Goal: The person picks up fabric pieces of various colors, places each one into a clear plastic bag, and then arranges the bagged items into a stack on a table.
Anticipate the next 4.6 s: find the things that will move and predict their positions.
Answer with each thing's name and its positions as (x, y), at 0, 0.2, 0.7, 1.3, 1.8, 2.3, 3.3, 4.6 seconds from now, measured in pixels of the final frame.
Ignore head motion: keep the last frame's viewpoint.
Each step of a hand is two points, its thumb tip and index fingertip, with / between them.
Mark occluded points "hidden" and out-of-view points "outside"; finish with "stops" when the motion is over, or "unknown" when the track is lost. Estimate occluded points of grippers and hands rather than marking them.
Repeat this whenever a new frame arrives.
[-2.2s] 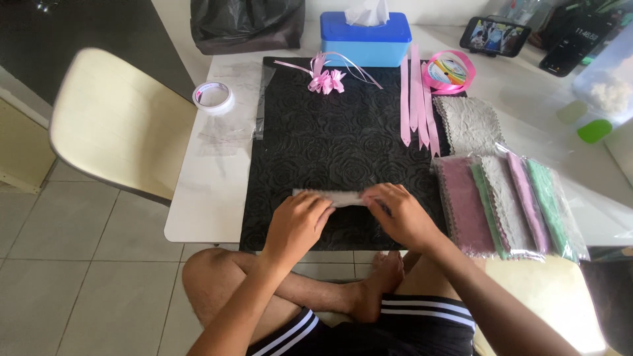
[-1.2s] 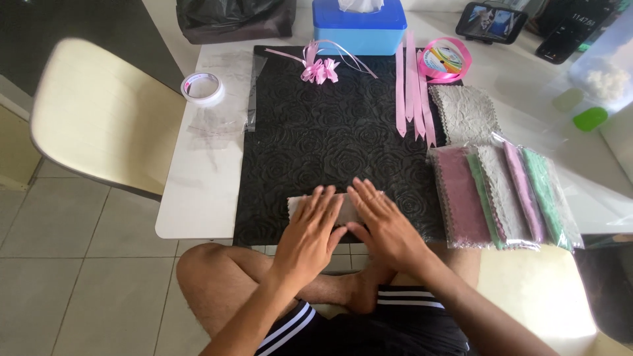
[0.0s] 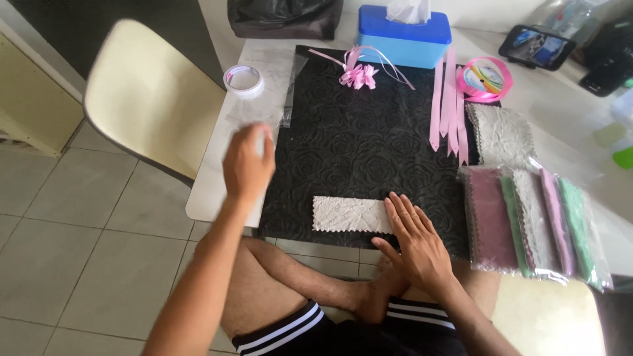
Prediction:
clear plastic bag: hidden hidden (257, 115) (261, 108) (264, 106) (289, 88) (391, 235) (420, 258)
left hand: (271, 136)/(271, 132) (268, 122)/(254, 111) (254, 107)/(253, 107) (265, 86)/(255, 87) (260, 90)/(260, 94) (292, 80)/(282, 78) (396, 229)/(385, 216) unknown
right hand: (371, 242)/(386, 200) (373, 242)/(386, 200) (374, 240)/(385, 197) (374, 239)/(386, 197) (373, 239)/(385, 197) (375, 238)/(385, 197) (398, 219)/(389, 209) (444, 229)/(427, 227)

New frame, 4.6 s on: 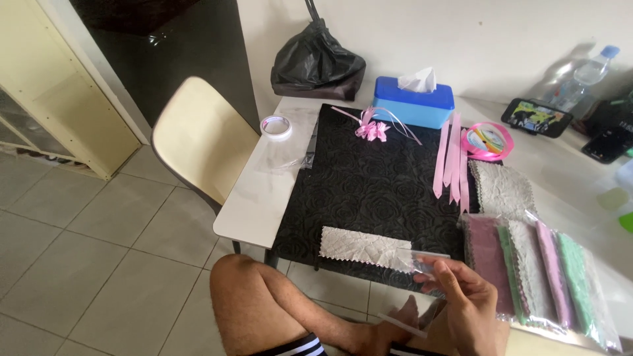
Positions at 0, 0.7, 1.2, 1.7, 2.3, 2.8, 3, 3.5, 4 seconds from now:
folded light grey cloth with zigzag edges: (366, 248) (366, 248) (366, 248) (366, 248) (366, 248) (366, 248) (366, 248) (362, 254) (387, 266)
clear plastic bag: (414, 289) (421, 291) (415, 289) (414, 300) (389, 296) (317, 223) (311, 228) stops
right hand: (437, 262)/(422, 261) (443, 267)/(429, 265) (438, 265)/(422, 264) (420, 277)/(422, 261) (402, 254)/(399, 244) (359, 203)/(359, 195) (346, 240)/(349, 222) (346, 252)/(349, 245) (383, 244)/(379, 259)

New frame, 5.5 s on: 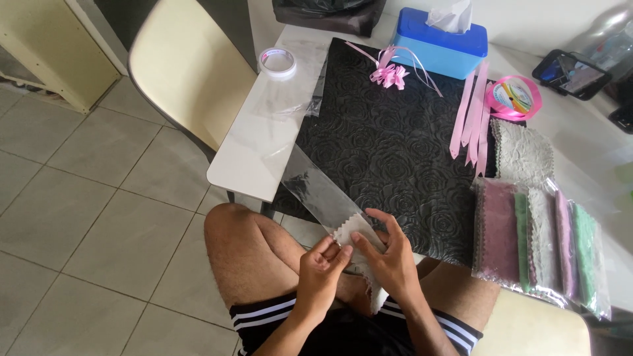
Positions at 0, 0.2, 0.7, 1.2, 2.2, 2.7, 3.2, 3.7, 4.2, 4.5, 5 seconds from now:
folded light grey cloth with zigzag edges: (366, 257) (368, 260) (370, 258) (366, 257) (357, 240) (351, 237) (344, 229) (333, 251) (339, 273) (345, 274) (353, 262)
clear plastic bag: (324, 196) (329, 197) (330, 204) (328, 205) (336, 207) (334, 214) (336, 218) (326, 245) (344, 267) (348, 269) (357, 260)
left hand: (351, 247)/(353, 231) (357, 255)/(362, 246) (344, 241)/(357, 242) (338, 240)/(342, 249) (348, 249)/(359, 249) (354, 257)/(366, 256) (354, 261)/(370, 260) (368, 293)/(356, 268) (345, 260)/(337, 256) (350, 264)/(344, 264) (350, 268)/(348, 250)
right hand: (353, 235)/(364, 211) (353, 234)/(363, 217) (352, 237)/(360, 242) (353, 245)/(360, 235) (353, 245)/(363, 249) (355, 242)/(361, 244) (356, 246)/(361, 249) (370, 254)/(365, 242) (390, 264)/(378, 231) (370, 257)/(367, 250) (390, 257)/(384, 244)

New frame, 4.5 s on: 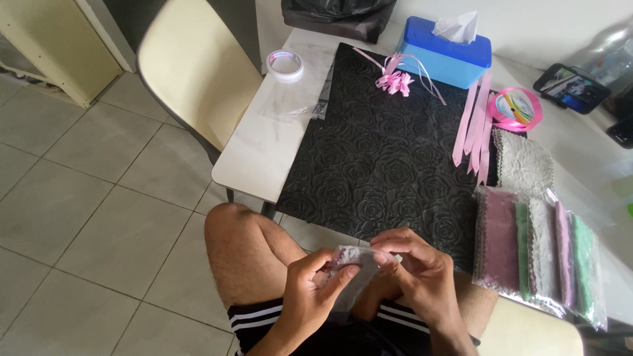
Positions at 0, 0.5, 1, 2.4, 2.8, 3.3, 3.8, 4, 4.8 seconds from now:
folded light grey cloth with zigzag edges: (350, 276) (359, 264) (354, 274) (362, 274) (365, 276) (369, 279) (366, 277) (366, 276) (368, 270)
clear plastic bag: (354, 271) (363, 262) (364, 262) (368, 265) (372, 265) (376, 266) (375, 264) (375, 264) (380, 258)
left hand: (356, 267)/(349, 266) (357, 271)/(354, 252) (348, 259)/(354, 253) (373, 294)/(367, 281) (378, 305)/(373, 298) (367, 317)/(352, 316) (367, 309)/(348, 310) (367, 309)/(360, 301) (355, 292)/(352, 291)
right hand: (377, 260)/(373, 253) (397, 260)/(391, 248) (372, 264)/(369, 254) (385, 251)/(383, 243) (388, 252)/(383, 245) (400, 246)/(396, 241) (402, 245)/(398, 241) (402, 245)/(397, 241) (406, 243)/(403, 237)

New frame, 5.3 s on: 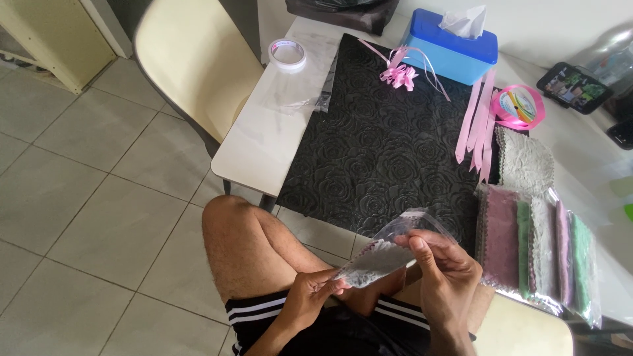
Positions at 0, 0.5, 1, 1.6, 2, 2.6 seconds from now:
left hand: (343, 281)/(354, 275) (342, 282)/(347, 272) (332, 272)/(343, 268) (340, 275)/(344, 263) (371, 264)/(368, 247) (377, 249)/(376, 252)
right hand: (414, 239)/(411, 235) (415, 240)/(412, 237) (420, 238)/(417, 235) (415, 241)/(412, 237) (390, 253)/(385, 245) (400, 249)/(397, 246)

